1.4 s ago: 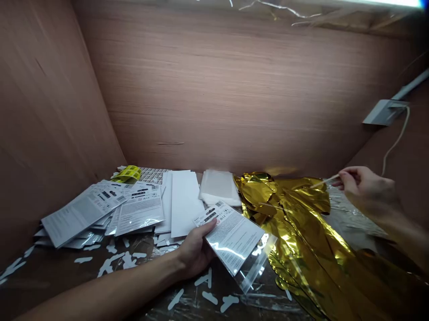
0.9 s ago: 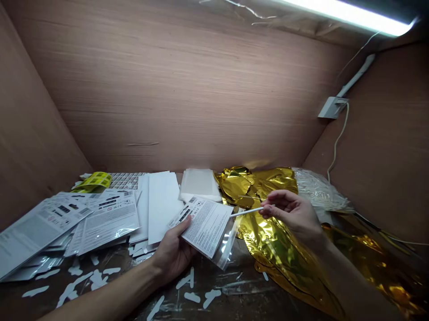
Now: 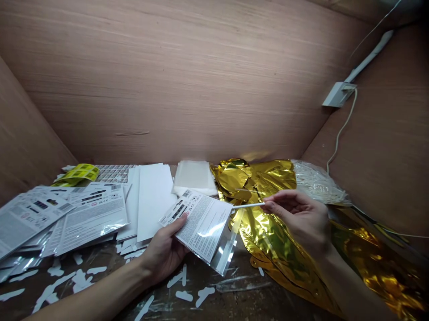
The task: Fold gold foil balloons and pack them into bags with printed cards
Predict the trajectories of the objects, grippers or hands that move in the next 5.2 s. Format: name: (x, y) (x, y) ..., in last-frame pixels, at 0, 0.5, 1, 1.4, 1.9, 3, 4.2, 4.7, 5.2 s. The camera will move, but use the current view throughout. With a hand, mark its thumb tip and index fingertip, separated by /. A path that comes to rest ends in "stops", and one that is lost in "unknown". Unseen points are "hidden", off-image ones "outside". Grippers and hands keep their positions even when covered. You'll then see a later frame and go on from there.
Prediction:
clear bag with printed card: (203, 226) (208, 231) (209, 247) (203, 229) (207, 232) (205, 219) (206, 228) (207, 235) (210, 236)
thin white straw: (248, 206) (235, 211) hidden hidden hidden hidden hidden hidden hidden
left hand: (189, 216)/(197, 213) (195, 226)/(203, 226) (202, 233)/(212, 232) (201, 242)/(211, 227) (205, 244)/(217, 233) (211, 250)/(218, 247) (208, 239)/(194, 273) (204, 262)/(205, 274) (188, 265)/(195, 274)
right hand: (268, 206)/(272, 199) (255, 226)/(248, 216) (248, 243)/(237, 233) (241, 237)/(229, 232) (238, 244)/(231, 226) (214, 264)/(210, 270) (238, 242)/(230, 250) (230, 251)/(230, 257) (233, 250)/(231, 255)

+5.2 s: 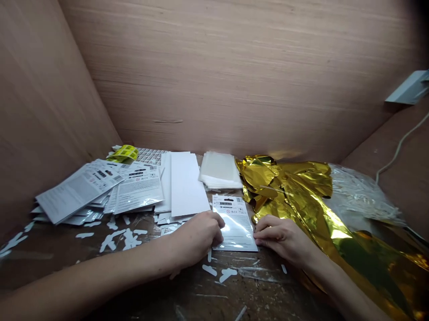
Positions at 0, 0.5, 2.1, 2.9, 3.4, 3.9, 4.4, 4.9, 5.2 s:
clear bag with printed card: (234, 223) (232, 225) (135, 186) (135, 175) (128, 169) (136, 170) (134, 173) (135, 172) (141, 183)
small stack of packaged balloons: (139, 187) (139, 187) (139, 187) (138, 179) (131, 172) (138, 173) (138, 176) (138, 175) (145, 188)
right hand: (256, 239)/(253, 243) (249, 226)/(247, 219) (151, 183)/(152, 185) (163, 177)/(161, 168) (159, 186)/(157, 178) unknown

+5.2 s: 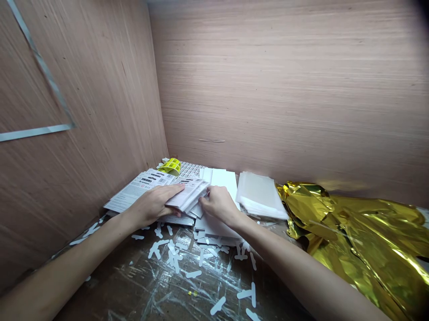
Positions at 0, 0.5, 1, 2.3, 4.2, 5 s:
gold foil balloon: (323, 223) (323, 223) (329, 229) (341, 211) (254, 249) (246, 263)
left hand: (181, 212)/(186, 186) (181, 213)/(185, 185) (211, 216)/(227, 204) (305, 202)/(292, 205) (246, 216)/(245, 212) (244, 213)/(246, 206)
right hand: (204, 198)/(204, 198) (231, 197)/(223, 189) (377, 255)/(367, 257) outside unknown

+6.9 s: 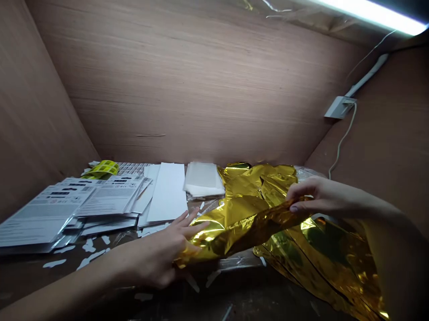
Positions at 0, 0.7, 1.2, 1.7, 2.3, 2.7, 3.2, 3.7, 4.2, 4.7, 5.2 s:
gold foil balloon: (238, 227) (208, 233) (202, 226) (205, 226) (213, 223) (210, 223) (209, 224) (209, 227) (206, 226) (204, 228) (209, 224)
right hand: (289, 211)/(290, 211) (234, 199)/(236, 200) (222, 234)/(215, 218) (224, 234)/(215, 216) (225, 236)/(216, 218) (225, 237)/(216, 218) (224, 239)/(214, 225) stops

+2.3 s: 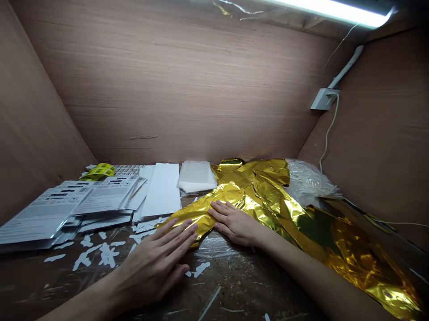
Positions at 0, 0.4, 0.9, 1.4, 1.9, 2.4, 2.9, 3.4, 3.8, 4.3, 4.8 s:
gold foil balloon: (201, 214) (199, 215) (199, 216) (198, 218) (195, 217) (194, 220) (197, 215) (202, 211) (203, 211) (217, 219) (212, 224)
left hand: (180, 260)/(199, 236) (183, 263)/(200, 248) (184, 255)/(192, 227) (183, 257)/(193, 248) (166, 254)/(179, 253) unknown
right hand: (214, 226)/(207, 211) (214, 227)/(207, 211) (214, 229)/(205, 217) (214, 229)/(204, 219) (214, 228)/(204, 219) (214, 228)/(205, 218) (215, 227)/(205, 216) (219, 223)/(212, 214) (217, 207)/(203, 232) (231, 199)/(230, 198) (225, 210)/(229, 203)

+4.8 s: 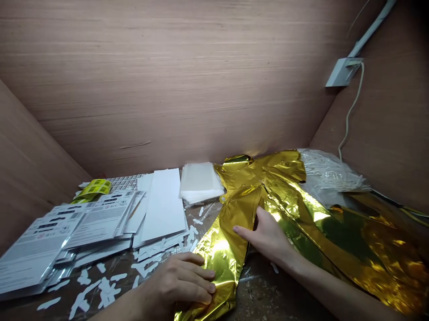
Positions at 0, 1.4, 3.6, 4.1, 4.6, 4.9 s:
left hand: (209, 307)/(219, 310) (203, 317)/(217, 311) (183, 288)/(187, 285) (191, 303)/(202, 296) (193, 286)/(204, 281) (192, 291)/(205, 273)
right hand: (238, 225)/(241, 214) (271, 185)/(273, 169) (233, 216)/(225, 237) (245, 212)/(243, 216) unknown

